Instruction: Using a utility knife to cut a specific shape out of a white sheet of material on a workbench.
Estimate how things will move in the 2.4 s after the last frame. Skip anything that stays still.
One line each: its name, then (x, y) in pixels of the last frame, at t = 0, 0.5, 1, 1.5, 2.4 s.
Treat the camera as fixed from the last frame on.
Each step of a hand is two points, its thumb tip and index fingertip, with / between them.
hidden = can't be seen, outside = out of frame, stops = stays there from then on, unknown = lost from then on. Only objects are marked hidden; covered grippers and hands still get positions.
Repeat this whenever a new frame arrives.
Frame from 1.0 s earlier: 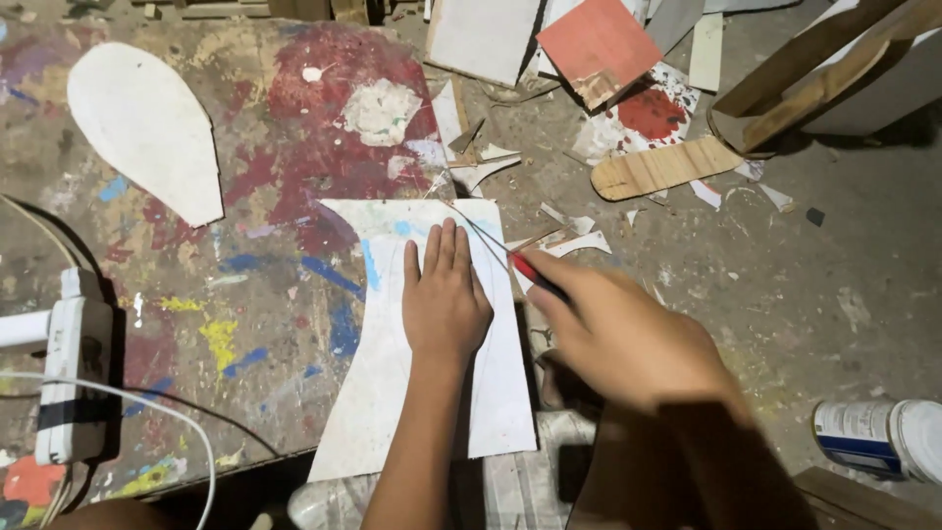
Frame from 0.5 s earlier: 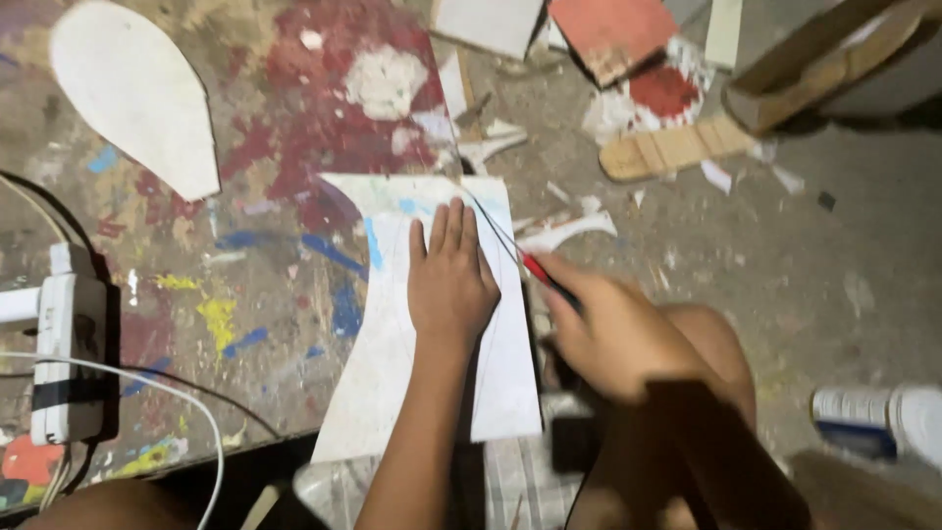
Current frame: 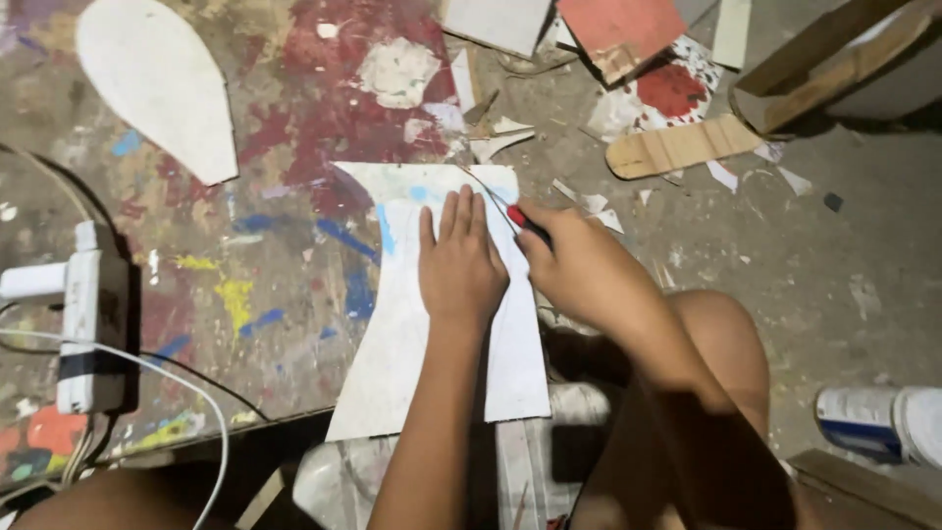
red and black handled cutting tool: (517, 216) (519, 225) (541, 256) (506, 205) (579, 265)
right hand: (521, 239)/(513, 214) (522, 242)/(513, 219) (550, 286)/(542, 245) (511, 212)/(498, 195) (593, 279)/(571, 247)

